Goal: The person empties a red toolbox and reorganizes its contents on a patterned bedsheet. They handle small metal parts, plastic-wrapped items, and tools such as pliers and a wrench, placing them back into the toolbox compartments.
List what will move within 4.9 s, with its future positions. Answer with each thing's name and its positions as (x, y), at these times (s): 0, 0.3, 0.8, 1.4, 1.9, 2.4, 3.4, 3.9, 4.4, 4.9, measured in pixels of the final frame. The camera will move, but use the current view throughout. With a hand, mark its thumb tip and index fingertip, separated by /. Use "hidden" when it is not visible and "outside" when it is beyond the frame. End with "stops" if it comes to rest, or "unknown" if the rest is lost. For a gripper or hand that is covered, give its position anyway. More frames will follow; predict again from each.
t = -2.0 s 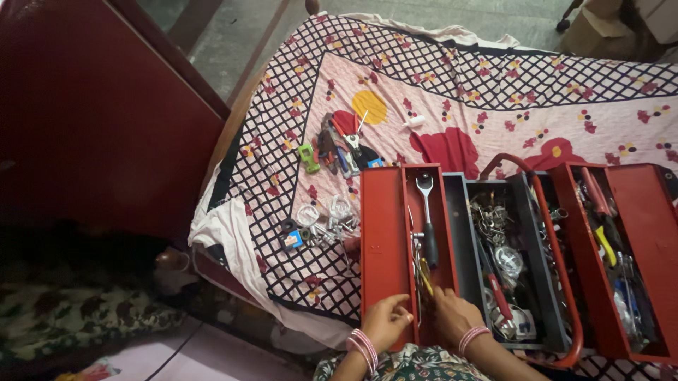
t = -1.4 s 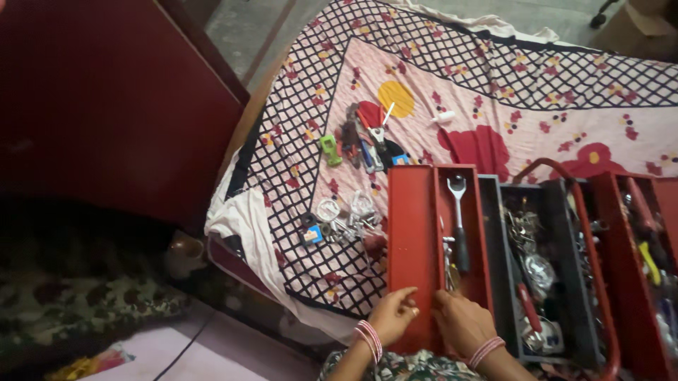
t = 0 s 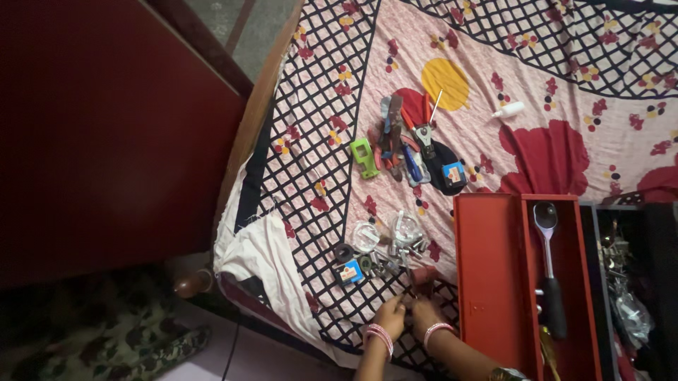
thin flat metal tool: (410, 284) (408, 285) (407, 281) (514, 314) (533, 364) (540, 348) hidden hidden hidden hidden
small jar with red lid: (424, 276) (424, 276) (424, 276) (424, 276) (424, 276) (424, 276) (424, 275) (448, 287) (564, 333) (572, 353)
left hand: (403, 304)/(403, 294) (405, 302)/(405, 293) (396, 304)/(396, 291) (506, 348)/(509, 342) outside (517, 377)/(521, 367) (421, 278)/(419, 271) (443, 300)/(445, 274) (517, 348)/(514, 310) outside/(538, 353)
right hand: (419, 320)/(410, 305) (405, 305)/(413, 299) (397, 304)/(402, 304) (521, 365)/(519, 350) outside outside/(527, 373) (448, 319)/(444, 313) (446, 313)/(449, 266) (550, 345)/(561, 305) (558, 363)/(555, 347)

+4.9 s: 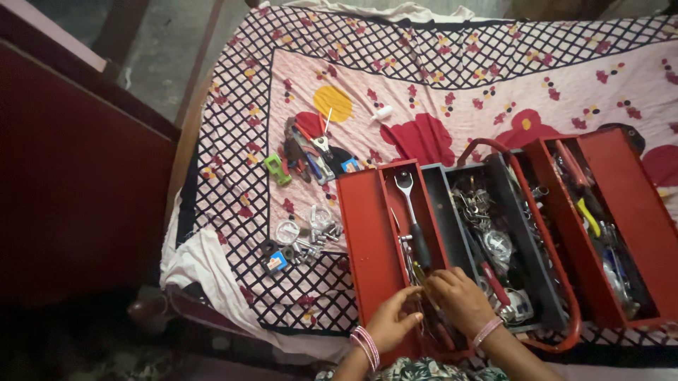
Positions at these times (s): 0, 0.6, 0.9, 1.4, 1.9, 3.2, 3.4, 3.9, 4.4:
white ring in clear plastic packet: (321, 219) (321, 219) (321, 219) (321, 219) (321, 219) (321, 219) (322, 224) (317, 218) (349, 221)
left hand: (419, 319)/(420, 291) (429, 324)/(424, 298) (436, 324)/(431, 298) (429, 321)/(423, 296) (408, 306)/(405, 287) (331, 256)/(327, 247) (327, 254)/(322, 244) (315, 238)/(318, 231) (343, 236)/(344, 229)
right hand: (435, 294)/(430, 282) (445, 290)/(441, 279) (442, 290)/(453, 279) (453, 306)/(464, 281) (412, 323)/(409, 307) (350, 257)/(338, 241) (349, 255)/(337, 239) (339, 227)/(339, 219) (374, 232)/(375, 221)

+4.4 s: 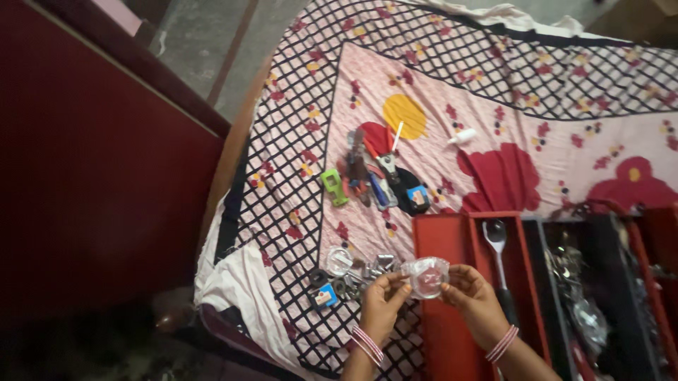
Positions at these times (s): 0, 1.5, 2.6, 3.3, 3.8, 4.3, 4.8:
white ring in clear plastic packet: (426, 277) (496, 274) stops
white ring in clear plastic packet: (339, 260) (336, 265) (393, 271) (498, 303) stops
left hand: (409, 286)/(408, 275) (345, 284)/(337, 270) (380, 283)/(385, 266) (486, 355)/(490, 321) (463, 356)/(469, 325) (352, 328)/(336, 308) (324, 312)/(322, 295)
right hand: (445, 286)/(445, 270) (385, 309)/(371, 291) (409, 272)/(406, 252) (501, 322)/(510, 311) (485, 328)/(492, 303) (409, 344)/(405, 320) (381, 352)/(369, 338)

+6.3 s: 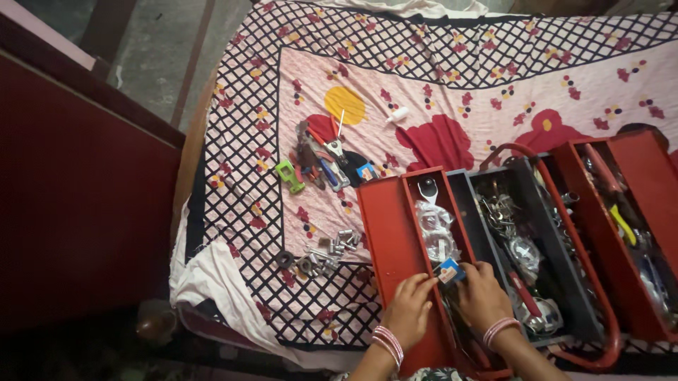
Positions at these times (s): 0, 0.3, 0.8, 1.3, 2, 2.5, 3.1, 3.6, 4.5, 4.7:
dark tape roll: (284, 259) (284, 259) (284, 259) (302, 266) (334, 277) (396, 304) hidden hidden hidden hidden
left hand: (429, 304)/(433, 279) (406, 304)/(407, 278) (306, 284)/(299, 269) (298, 281)/(292, 260) (346, 293)/(334, 268) (393, 327)/(388, 288) (450, 358)/(444, 321) (451, 366)/(444, 329) (376, 309)/(367, 293) (334, 295)/(327, 275)
right hand: (461, 284)/(465, 267) (452, 281)/(452, 265) (355, 294)/(345, 288) (336, 308)/(330, 303) (343, 281)/(338, 270) (402, 315)/(396, 290) (481, 365)/(471, 333) (476, 379)/(457, 353) (449, 327)/(435, 318) (427, 320)/(414, 314)

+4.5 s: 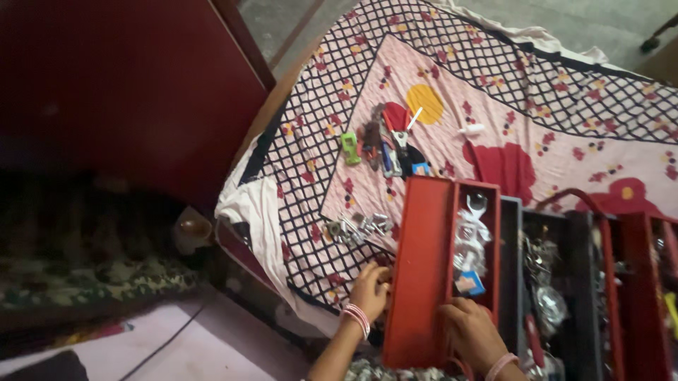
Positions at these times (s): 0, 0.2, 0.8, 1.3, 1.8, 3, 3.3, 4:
olive tape roll: (335, 229) (335, 229) (337, 226) (381, 256) (466, 298) hidden hidden hidden
left hand: (386, 285)/(384, 269) (351, 262)/(351, 242) (342, 229)/(339, 220) (371, 253)/(387, 265) (435, 306)/(434, 296) (431, 331)/(440, 304) (385, 290)/(386, 274) (349, 234)/(354, 225)
right hand: (451, 322)/(440, 310) (433, 307)/(422, 298) (369, 259)/(360, 242) (375, 267)/(380, 247) (456, 311)/(466, 291) (471, 341)/(464, 324) (443, 322)/(438, 310) (370, 274)/(361, 262)

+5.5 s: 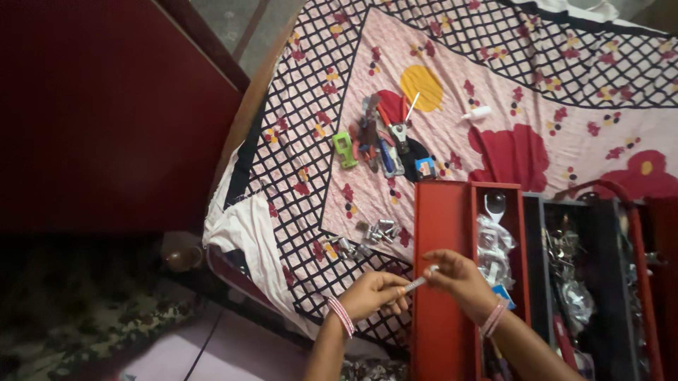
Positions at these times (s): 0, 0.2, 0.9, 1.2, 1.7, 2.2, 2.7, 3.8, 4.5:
small silver wrench: (420, 282) (436, 309) (484, 339) (487, 335) hidden hidden hidden hidden hidden
small metal bit: (333, 240) (333, 240) (333, 240) (333, 240) (333, 240) (332, 242) (334, 248) (479, 321) (488, 378)
left hand: (401, 289)/(410, 288) (427, 294)/(433, 287) (460, 345)/(461, 317) (447, 339)/(446, 314) (405, 297)/(405, 285) (328, 248)/(327, 237) (339, 250)/(337, 250) (442, 334)/(449, 340) (465, 375)/(467, 352)
right hand: (428, 275)/(424, 261) (455, 322)/(446, 314) (492, 358)/(492, 343) (495, 355)/(490, 334) (434, 344)/(416, 324) (412, 324)/(400, 303) (406, 314)/(395, 299) (483, 338)/(482, 326) (482, 376)/(484, 366)

